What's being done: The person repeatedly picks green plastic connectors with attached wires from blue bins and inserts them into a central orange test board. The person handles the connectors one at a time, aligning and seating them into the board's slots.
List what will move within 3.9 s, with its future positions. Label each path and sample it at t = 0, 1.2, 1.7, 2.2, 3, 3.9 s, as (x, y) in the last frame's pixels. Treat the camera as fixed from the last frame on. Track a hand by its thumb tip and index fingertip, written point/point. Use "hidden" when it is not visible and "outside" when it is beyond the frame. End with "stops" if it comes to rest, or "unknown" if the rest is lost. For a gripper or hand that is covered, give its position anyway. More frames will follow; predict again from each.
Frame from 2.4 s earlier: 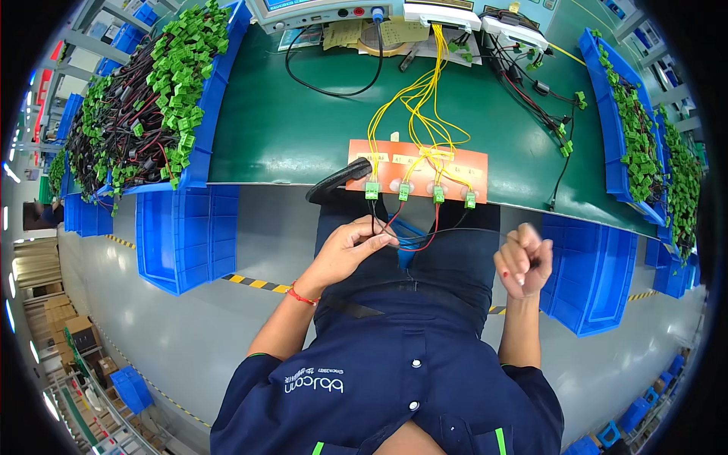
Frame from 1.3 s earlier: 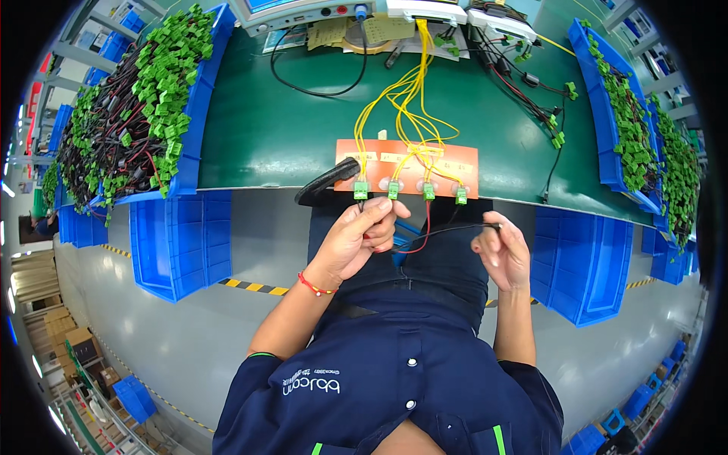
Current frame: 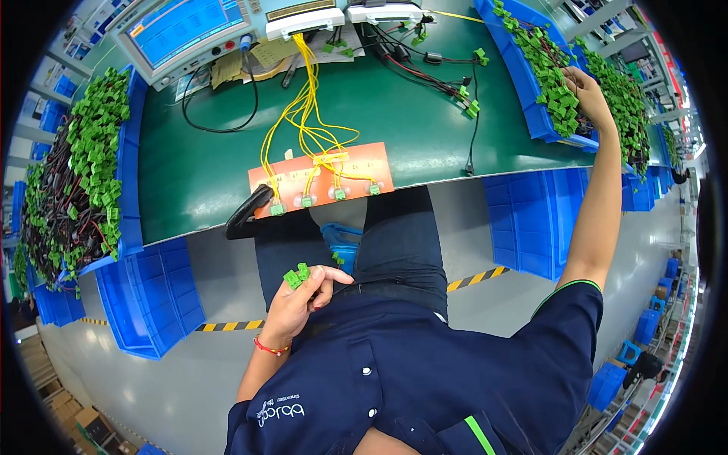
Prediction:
wire harness with green connectors: (300, 284) (315, 269) (308, 271) (290, 271) (268, 256) (268, 251)
wire harness with green connectors: (571, 89) (344, 258) (337, 259) (312, 276) (308, 252) (306, 244)
left hand: (320, 267)/(346, 281) (338, 257)/(348, 238) (332, 253)/(331, 253) (308, 247)/(299, 259) (281, 232)/(293, 232) (280, 227)/(289, 224)
right hand: (563, 77)/(559, 72) (356, 276)/(358, 266) (336, 268)/(336, 244) (321, 312)/(310, 286) (325, 274)/(324, 257) (318, 222)/(301, 217)

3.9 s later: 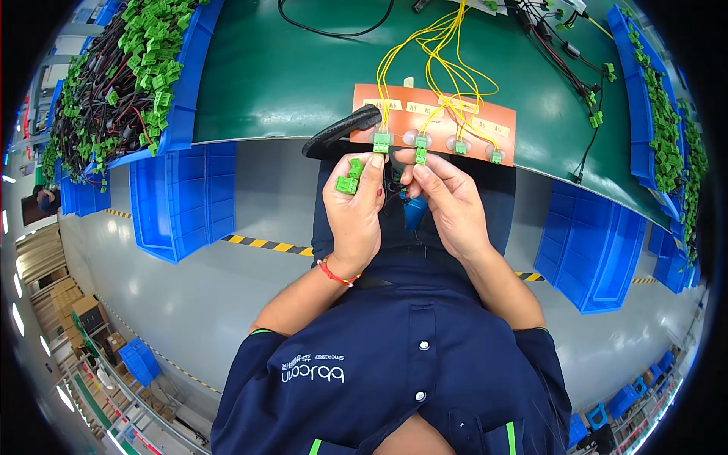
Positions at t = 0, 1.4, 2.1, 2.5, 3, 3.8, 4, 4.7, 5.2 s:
wire harness with green connectors: (349, 182) (369, 212) (372, 210) (363, 217) (382, 224) (408, 204) (425, 184) (358, 204) (370, 210)
wire harness with green connectors: (398, 188) (404, 226) (419, 216) (419, 222) (423, 212) (438, 196) (444, 190) (419, 185) (421, 220)
left hand: (373, 159)/(383, 159) (397, 209)/(406, 213) (408, 195)/(420, 192) (389, 202)/(407, 227) (417, 211)/(426, 232) (443, 188)/(452, 203) (456, 167)/(458, 198) (383, 187)/(392, 180) (402, 199)/(415, 212)
right hand: (421, 168)/(399, 156) (470, 188)/(448, 191) (450, 191)/(428, 199) (452, 164)/(425, 193) (448, 164)/(430, 179) (492, 183)/(483, 181) (491, 185)/(485, 182) (476, 181)/(469, 171) (407, 232)/(403, 209)

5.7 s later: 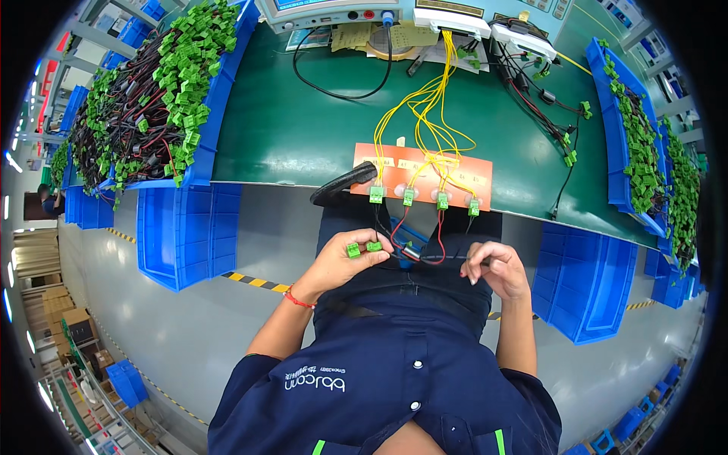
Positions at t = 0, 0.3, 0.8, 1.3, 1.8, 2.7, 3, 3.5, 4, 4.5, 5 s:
wire harness with green connectors: (362, 249) (304, 223) (364, 223) (358, 253) (370, 268) (369, 263) (368, 262) (365, 262) (371, 262) (370, 262) (386, 266)
wire harness with green connectors: (411, 253) (406, 245) (414, 257) (405, 281) (399, 267) (392, 259) (391, 258) (386, 259) (392, 260) (391, 259) (406, 258)
wire harness with green connectors: hidden hidden hidden hidden (653, 186) (675, 208) (659, 199) (685, 200) (657, 221) (602, 251) (505, 287)
left hand: (386, 255)/(391, 251) (324, 206)/(347, 209) (397, 208)/(417, 222) (389, 247)/(393, 272) (410, 271)/(417, 276) (406, 262)/(417, 267) (405, 260)/(415, 266) (401, 259)/(410, 265) (407, 259)/(415, 265) (405, 257)/(416, 264) (426, 260)/(437, 248)
right hand: (493, 265)/(474, 264) (489, 268)/(467, 269) (465, 239)/(453, 224) (434, 300)/(421, 303) (654, 184)/(652, 169) unknown

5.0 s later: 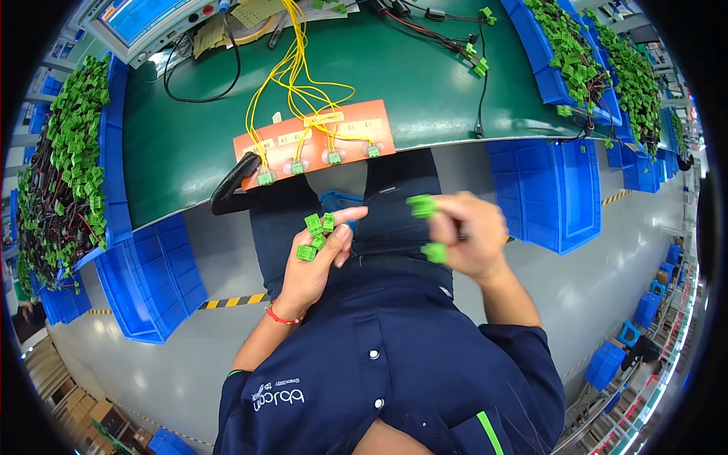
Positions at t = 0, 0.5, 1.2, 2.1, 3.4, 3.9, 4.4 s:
wire harness with green connectors: (309, 250) (305, 245) (259, 233) (301, 249) (295, 260) stops
wire harness with green connectors: (326, 234) (315, 224) (261, 213) (308, 236) (310, 247) stops
wire harness with green connectors: (441, 230) (349, 222) (302, 224) (316, 226) (328, 243) stops
left hand: (346, 229)/(359, 212) (333, 217)/(343, 204) (273, 199)/(289, 197) (321, 241)/(314, 227) (328, 254)/(330, 247) unknown
right hand: (435, 207)/(439, 199) (352, 217)/(344, 215) (314, 193)/(304, 196) (310, 189)/(302, 198) (356, 212)/(342, 200) (351, 188)/(333, 192) (347, 193)/(332, 192)

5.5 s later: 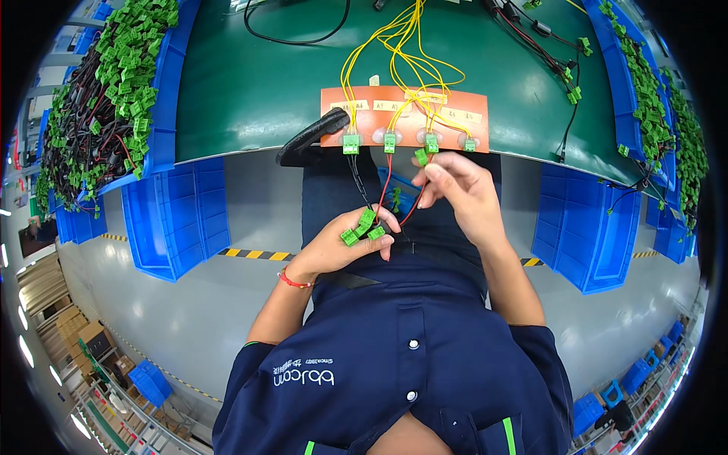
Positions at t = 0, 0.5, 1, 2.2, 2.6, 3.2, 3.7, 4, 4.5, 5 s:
wire harness with green connectors: (353, 235) (360, 238) (367, 246) (367, 246) (359, 240) (342, 218) (319, 192) (327, 192) (331, 230) (332, 218)
wire harness with green connectors: (372, 224) (382, 228) (385, 239) (391, 238) (383, 230) (363, 202) (329, 165) (337, 168) (348, 210) (348, 196)
wire harness with green connectors: (396, 225) (398, 214) (397, 226) (396, 209) (393, 203) (399, 203) (402, 190) (395, 211) (391, 234) (378, 216)
wire harness with green connectors: (642, 182) (642, 182) (642, 182) (642, 182) (642, 182) (642, 182) (642, 182) (642, 182) (642, 182) (653, 192)
left hand: (393, 240)/(395, 232) (397, 238)/(408, 220) (397, 247)/(405, 244) (405, 249)/(413, 252) (399, 239)/(411, 246) (376, 209)/(385, 223) (344, 159)/(376, 155) (360, 161)/(394, 166) (366, 208)/(382, 227) (374, 199)/(385, 210)
right hand: (433, 168)/(419, 165) (468, 171)/(466, 162) (500, 192)/(473, 177) (476, 165)/(465, 169) (443, 227)/(434, 224) (486, 203)/(457, 211) (465, 188)/(460, 179) (439, 172)/(409, 174) (596, 183)/(603, 164) (666, 188)/(668, 183)

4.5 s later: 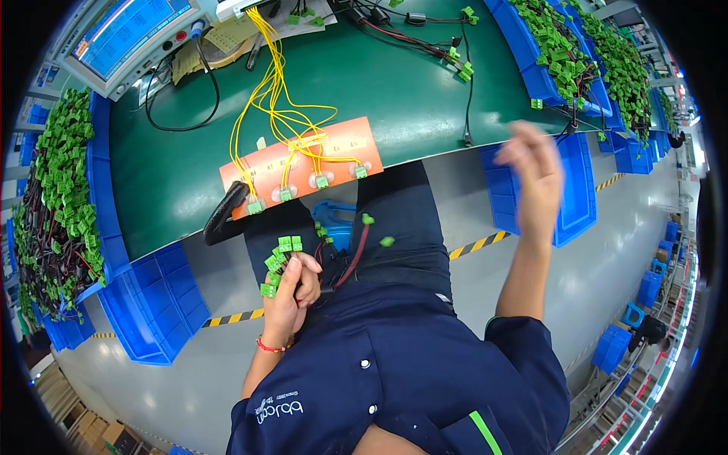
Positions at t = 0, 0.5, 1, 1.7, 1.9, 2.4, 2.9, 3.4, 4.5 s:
wire harness with green connectors: (271, 287) (267, 275) (269, 274) (269, 273) (266, 274) (268, 277) (255, 274) (252, 281) (250, 265)
wire harness with green connectors: (279, 264) (275, 252) (277, 251) (276, 251) (273, 252) (270, 251) (257, 246) (252, 255) (251, 239)
wire harness with green connectors: (324, 273) (307, 260) (308, 258) (306, 259) (305, 260) (288, 246) (269, 231) (256, 237) (255, 225)
wire harness with green connectors: (571, 123) (586, 128) (592, 143) (605, 115) (577, 124) (376, 203) (316, 253) (305, 256) (311, 252)
left hand: (294, 257)/(315, 269) (298, 247)/(312, 253) (300, 244)/(314, 250) (300, 246)/(313, 252) (297, 246)/(309, 252) (300, 244)/(312, 227) (290, 242)/(298, 211) (270, 242)/(278, 215) (261, 226)/(287, 229)
right hand: (511, 150)/(514, 128) (599, 118)/(599, 112) (615, 90)/(602, 97) (611, 49)/(601, 47) unknown

